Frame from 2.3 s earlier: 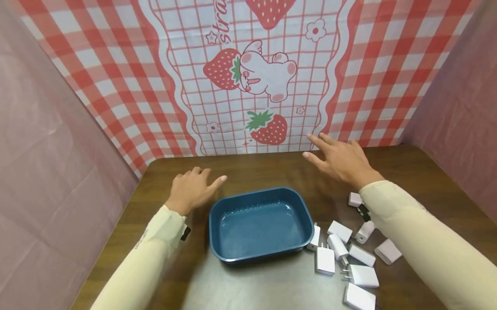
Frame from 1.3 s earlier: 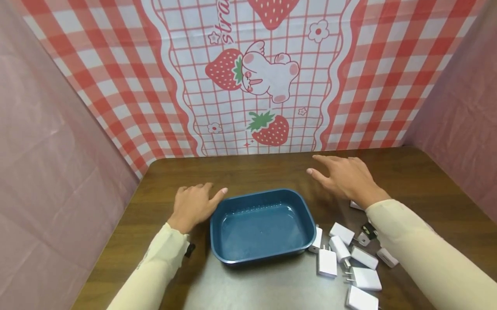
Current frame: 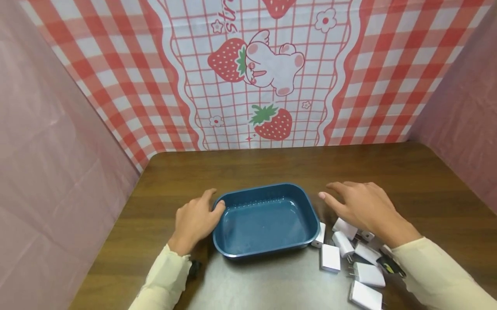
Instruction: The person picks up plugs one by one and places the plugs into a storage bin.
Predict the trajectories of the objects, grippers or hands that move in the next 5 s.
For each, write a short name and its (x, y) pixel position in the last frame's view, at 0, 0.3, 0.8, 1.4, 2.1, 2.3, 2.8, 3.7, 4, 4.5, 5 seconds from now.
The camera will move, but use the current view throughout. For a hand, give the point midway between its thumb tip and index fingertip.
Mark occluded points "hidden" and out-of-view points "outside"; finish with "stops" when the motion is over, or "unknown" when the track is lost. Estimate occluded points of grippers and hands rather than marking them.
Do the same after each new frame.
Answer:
white charger plug: (367, 235) (367, 235) (367, 235) (367, 235) (369, 221) (370, 220) (368, 222) (369, 217) (365, 213) (354, 208) (340, 202)
right hand: (328, 191) (335, 196) (349, 209) (361, 221) (374, 222) (374, 221) (374, 221) (373, 216) (370, 212) (357, 207) (344, 202)

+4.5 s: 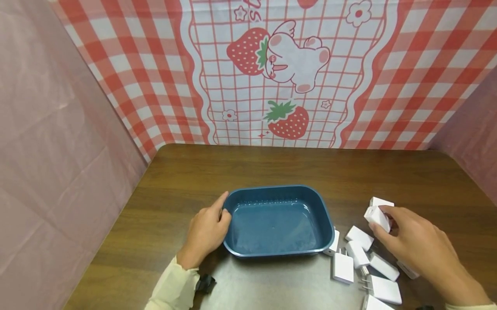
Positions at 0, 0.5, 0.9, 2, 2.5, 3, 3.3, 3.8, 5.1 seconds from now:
white charger plug: (377, 219) (364, 212) (349, 214) (293, 230) (275, 232) (258, 231) (249, 233) (245, 236) (255, 236)
right hand: (377, 217) (364, 210) (349, 212) (293, 230) (280, 232) (266, 231) (257, 232) (253, 234) (270, 225)

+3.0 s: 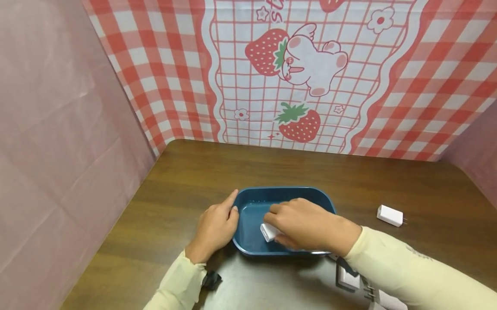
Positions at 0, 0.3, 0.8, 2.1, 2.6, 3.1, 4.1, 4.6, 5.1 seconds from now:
white charger plug: (269, 232) (260, 232) (255, 235) (265, 235) stops
right hand: (276, 232) (266, 232) (262, 235) (281, 226) (334, 200) (382, 205) (394, 215) stops

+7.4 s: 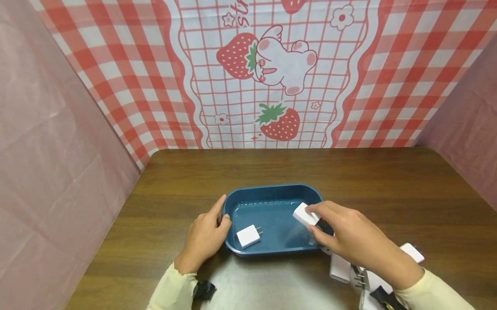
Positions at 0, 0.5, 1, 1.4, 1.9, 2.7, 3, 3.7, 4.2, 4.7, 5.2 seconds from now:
white charger plug: (306, 215) (289, 226) (279, 226) (272, 227) (270, 230) stops
right hand: (310, 221) (293, 228) (284, 228) (277, 229) (277, 230) (280, 224) (291, 221) (335, 222) (362, 227) (385, 234) (399, 245)

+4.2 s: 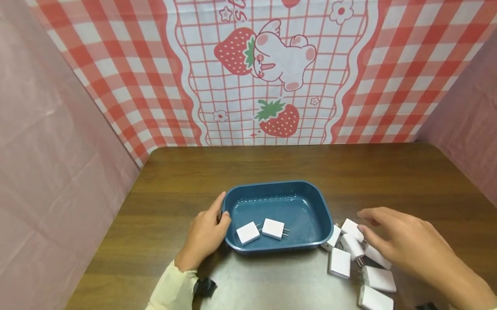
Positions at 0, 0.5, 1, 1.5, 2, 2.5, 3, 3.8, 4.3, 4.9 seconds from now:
white charger plug: (405, 251) (405, 251) (405, 251) (405, 250) (404, 251) (404, 251) (406, 252) (404, 245) (379, 234) (353, 225)
right hand: (361, 223) (385, 230) (399, 241) (404, 247) (404, 252) (404, 251) (405, 250) (407, 245) (382, 235) (359, 227)

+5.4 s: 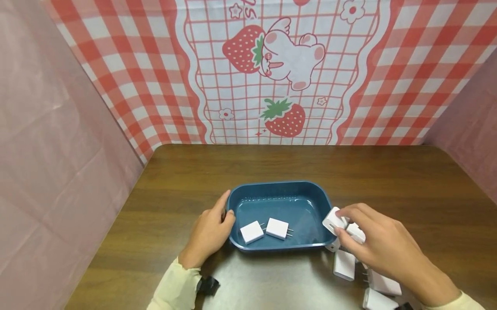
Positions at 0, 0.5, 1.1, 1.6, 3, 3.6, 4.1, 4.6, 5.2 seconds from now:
white charger plug: (335, 221) (322, 218) (313, 215) (292, 214) (273, 218) stops
right hand: (340, 224) (325, 221) (316, 218) (296, 218) (290, 218) (323, 219) (336, 224) (352, 234) (364, 254)

